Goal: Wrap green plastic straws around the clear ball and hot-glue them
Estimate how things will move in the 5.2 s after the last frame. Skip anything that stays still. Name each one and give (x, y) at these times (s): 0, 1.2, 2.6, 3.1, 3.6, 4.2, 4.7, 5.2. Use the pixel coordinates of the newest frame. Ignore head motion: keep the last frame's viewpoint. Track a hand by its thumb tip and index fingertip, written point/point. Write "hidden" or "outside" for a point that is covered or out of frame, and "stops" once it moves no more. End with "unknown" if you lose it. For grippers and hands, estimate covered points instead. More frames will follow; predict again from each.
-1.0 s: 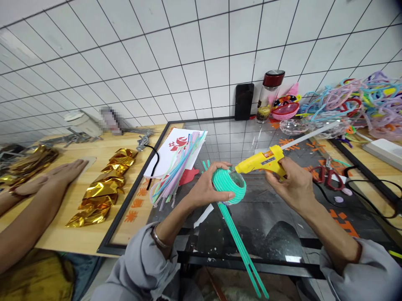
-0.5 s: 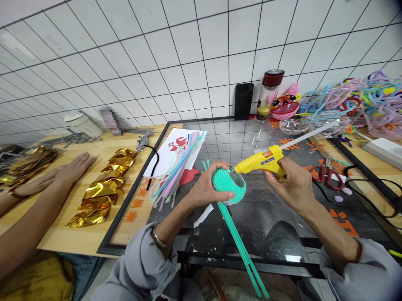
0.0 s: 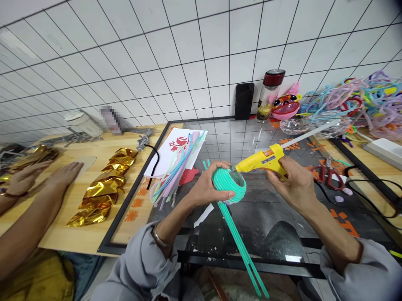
yellow hot glue gun: (266, 160) (265, 159) (267, 154) (270, 150) (272, 151) (267, 152) (269, 158) (269, 160)
right hand: (268, 169)/(274, 174) (270, 169)/(275, 174) (264, 167)/(275, 170) (269, 156)/(277, 152) (272, 156)/(278, 152) (269, 163)/(276, 155) (268, 167)/(275, 167) (270, 168)/(277, 176)

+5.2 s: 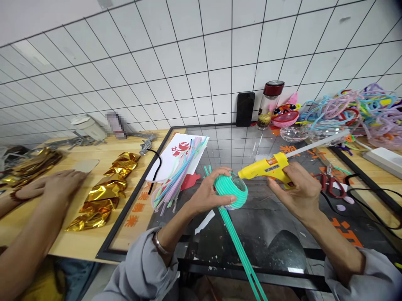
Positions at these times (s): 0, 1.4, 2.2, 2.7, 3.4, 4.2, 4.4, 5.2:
right hand: (271, 174)/(278, 183) (273, 175)/(279, 182) (275, 176)/(281, 183) stops

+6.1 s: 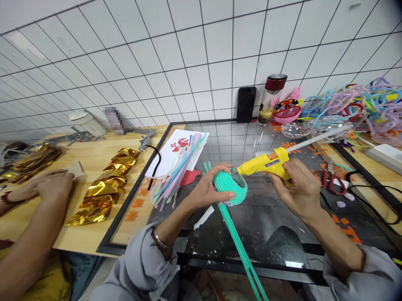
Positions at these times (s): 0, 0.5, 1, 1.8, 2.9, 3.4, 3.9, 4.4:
clear ball wrapped in green straws: (230, 186) (230, 187) (225, 176) stops
yellow hot glue gun: (269, 162) (273, 151) stops
bundle of green straws: (234, 234) (234, 234) (234, 234) (231, 233) (240, 228) (229, 238) (223, 234) (223, 234)
pair of green straws: hidden hidden hidden hidden hidden hidden (249, 253) (266, 232)
left hand: (234, 197)/(230, 175) (235, 198)/(230, 176) (230, 184)/(223, 165) stops
right hand: (272, 172)/(275, 176) (271, 159)/(276, 159) (258, 171)/(257, 171) (220, 214)/(223, 216) (234, 210)/(227, 214) (235, 208)/(233, 217) (230, 217)/(227, 217) (239, 209)/(232, 214)

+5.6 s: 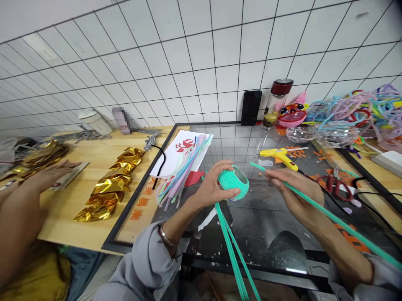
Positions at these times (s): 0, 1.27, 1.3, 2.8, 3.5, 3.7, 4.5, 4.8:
pair of green straws: (323, 211) (283, 232) (284, 232) (285, 235) stops
left hand: (239, 192)/(234, 173) (239, 192)/(235, 174) (239, 192)/(235, 174) (238, 193)/(234, 173) (237, 193)/(234, 173) (237, 193)/(235, 174) (237, 205)/(237, 174) (237, 209)/(237, 173)
right hand: (272, 181)/(260, 175) (253, 199)/(243, 189) stops

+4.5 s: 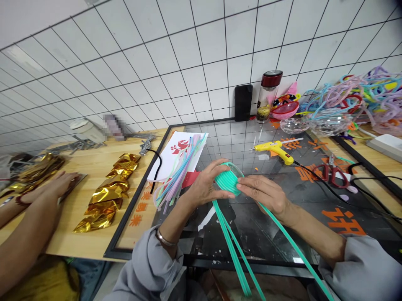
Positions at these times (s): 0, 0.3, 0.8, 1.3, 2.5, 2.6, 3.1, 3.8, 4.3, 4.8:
pair of green straws: (281, 227) (283, 229) (284, 230) (287, 229) (287, 230) (287, 230) (287, 231) (288, 231) (288, 231) (267, 231)
right hand: (249, 195)/(236, 187) (250, 195)/(237, 187) (249, 195)/(236, 187) (248, 194)/(236, 187) (248, 195)/(235, 188) (248, 195)/(235, 188) (248, 195)/(235, 188) (247, 195)/(235, 187) (245, 195)/(235, 185) (244, 192)/(236, 179)

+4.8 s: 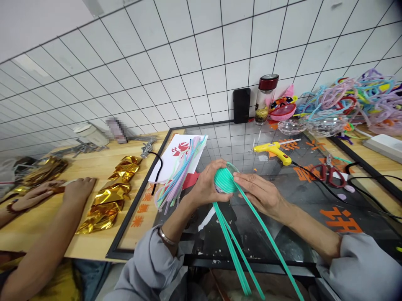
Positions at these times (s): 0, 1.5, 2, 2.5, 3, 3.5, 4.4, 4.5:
clear ball wrapped in green straws: (225, 181) (231, 193) (229, 191) (230, 193) (228, 196) (229, 196) (230, 190) (230, 190)
pair of green straws: (265, 229) (242, 240) (232, 241) (237, 240) (245, 242) (307, 240) (260, 236) (258, 236)
left hand: (233, 195)/(227, 168) (229, 217)/(233, 179) (228, 214)/(231, 177) (229, 215)/(232, 178) (231, 219)/(235, 181) (230, 218)/(235, 180) (230, 212)/(232, 176) (231, 211)/(232, 175)
right hand: (243, 192)/(234, 179) (247, 184)/(242, 185) (247, 190)/(243, 190) (248, 188)/(243, 185) (241, 197)/(234, 186) (237, 191)/(230, 190) (269, 154)/(280, 152) (270, 153)/(278, 153)

